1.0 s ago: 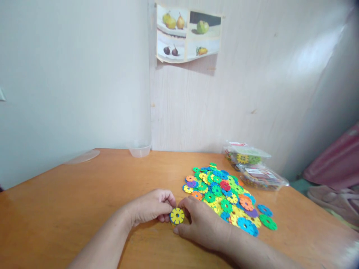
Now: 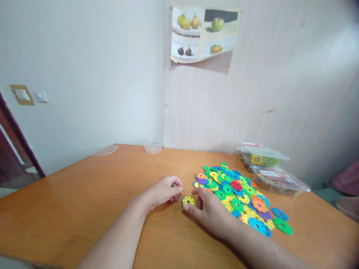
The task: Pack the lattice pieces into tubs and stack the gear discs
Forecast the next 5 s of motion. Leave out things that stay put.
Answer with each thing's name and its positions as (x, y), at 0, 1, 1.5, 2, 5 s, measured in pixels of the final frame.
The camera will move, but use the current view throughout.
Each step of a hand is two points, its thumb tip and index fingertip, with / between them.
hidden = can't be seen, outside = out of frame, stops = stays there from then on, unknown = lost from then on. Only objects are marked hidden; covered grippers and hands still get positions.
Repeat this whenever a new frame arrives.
left hand: (182, 190)/(181, 190) outside unknown
right hand: (187, 207)/(192, 198) (153, 251)/(162, 263) unknown

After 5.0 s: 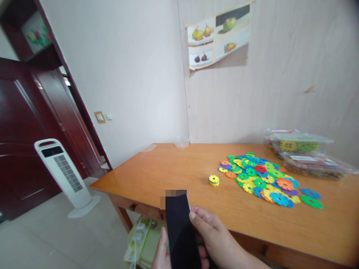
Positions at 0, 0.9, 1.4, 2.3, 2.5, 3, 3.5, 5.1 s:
black smartphone: (181, 230) (185, 235) (183, 230) (185, 231) (184, 229) (183, 223) (182, 224) (175, 239)
left hand: (172, 228)/(199, 252) (177, 226)/(200, 240) (178, 225)/(195, 224) (177, 223)/(198, 229) (176, 221)/(196, 227) (175, 216)/(191, 217) (176, 217)/(192, 219) (183, 265)/(163, 236)
right hand: (189, 213)/(182, 218) (195, 220)/(186, 225) (190, 248)/(181, 218) (193, 216)/(188, 230) (192, 217)/(187, 225) (191, 234)/(182, 215) (189, 234)/(181, 217) (187, 202)/(178, 210)

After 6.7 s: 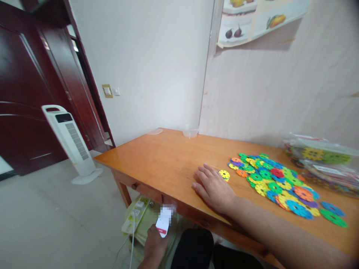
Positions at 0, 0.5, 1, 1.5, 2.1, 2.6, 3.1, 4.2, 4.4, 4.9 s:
black smartphone: (164, 221) (163, 215) (163, 213) (162, 210) stops
left hand: (165, 236)/(158, 229) (167, 225)/(160, 220) unknown
right hand: (195, 184)/(196, 176) (196, 182)/(195, 170) (196, 183)/(195, 170) (196, 183)/(196, 170) (197, 184)/(196, 170) (197, 183)/(196, 170) (197, 183)/(197, 170) (199, 182)/(197, 171) (206, 180)/(204, 171) (234, 184)/(231, 181)

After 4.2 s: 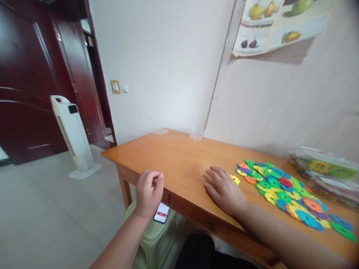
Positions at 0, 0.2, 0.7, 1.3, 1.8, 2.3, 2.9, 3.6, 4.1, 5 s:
left hand: (161, 177)/(161, 179) (178, 167)/(177, 170) (186, 168)/(182, 172) (185, 167)/(181, 171) (185, 167)/(181, 171) (185, 167)/(181, 171) (185, 167)/(181, 171) (206, 163)/(203, 167) (220, 166)/(220, 165) (222, 167)/(220, 166)
right hand: (209, 184)/(207, 173) (217, 184)/(214, 174) (246, 189)/(242, 186) (249, 188)/(250, 194) (248, 187)/(249, 192) (249, 188)/(248, 191) (250, 186)/(248, 190) (256, 181)/(251, 181) (242, 187)/(240, 169) (239, 185)/(237, 169)

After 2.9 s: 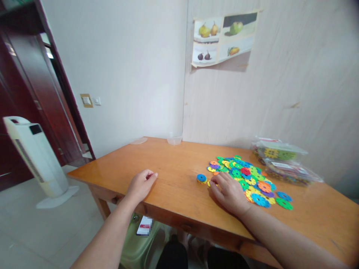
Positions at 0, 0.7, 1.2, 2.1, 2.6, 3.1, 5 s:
left hand: (157, 175)/(154, 179) (177, 168)/(176, 171) (191, 168)/(192, 167) (193, 169)/(193, 168) (196, 168)/(196, 168) (199, 167)/(197, 168) unknown
right hand: (213, 183)/(213, 187) (218, 177)/(216, 177) (210, 184)/(207, 168) (207, 183)/(205, 169) (206, 182)/(203, 169) (205, 180)/(203, 167) (204, 183)/(200, 169)

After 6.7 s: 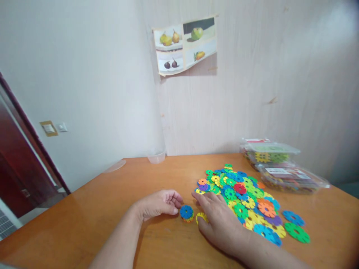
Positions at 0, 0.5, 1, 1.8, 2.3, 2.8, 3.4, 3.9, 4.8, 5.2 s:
yellow gear disc: (201, 218) (201, 218) (201, 218) (202, 221) (190, 206) (189, 210) (184, 207) stops
orange gear disc: (203, 182) (203, 182) (203, 182) (203, 182) (203, 182) (203, 182) (203, 182) (203, 182) (197, 183) (182, 203)
left hand: (178, 216)/(183, 205) (184, 216)/(186, 208) (182, 207)/(185, 204) (183, 203)/(185, 201) (182, 220)/(187, 209) (183, 223)/(187, 215) (180, 216)/(180, 212) (175, 216)/(179, 208) (182, 220)/(183, 209) (181, 219)/(182, 210)
right hand: (204, 217)/(193, 198) (209, 225)/(210, 225) (208, 225)/(210, 222) (206, 219)/(206, 215) (192, 202)/(194, 201) (193, 207)/(193, 207) (188, 212)/(186, 208) (207, 184)/(206, 182) (196, 186)/(196, 178) (183, 207)/(181, 196)

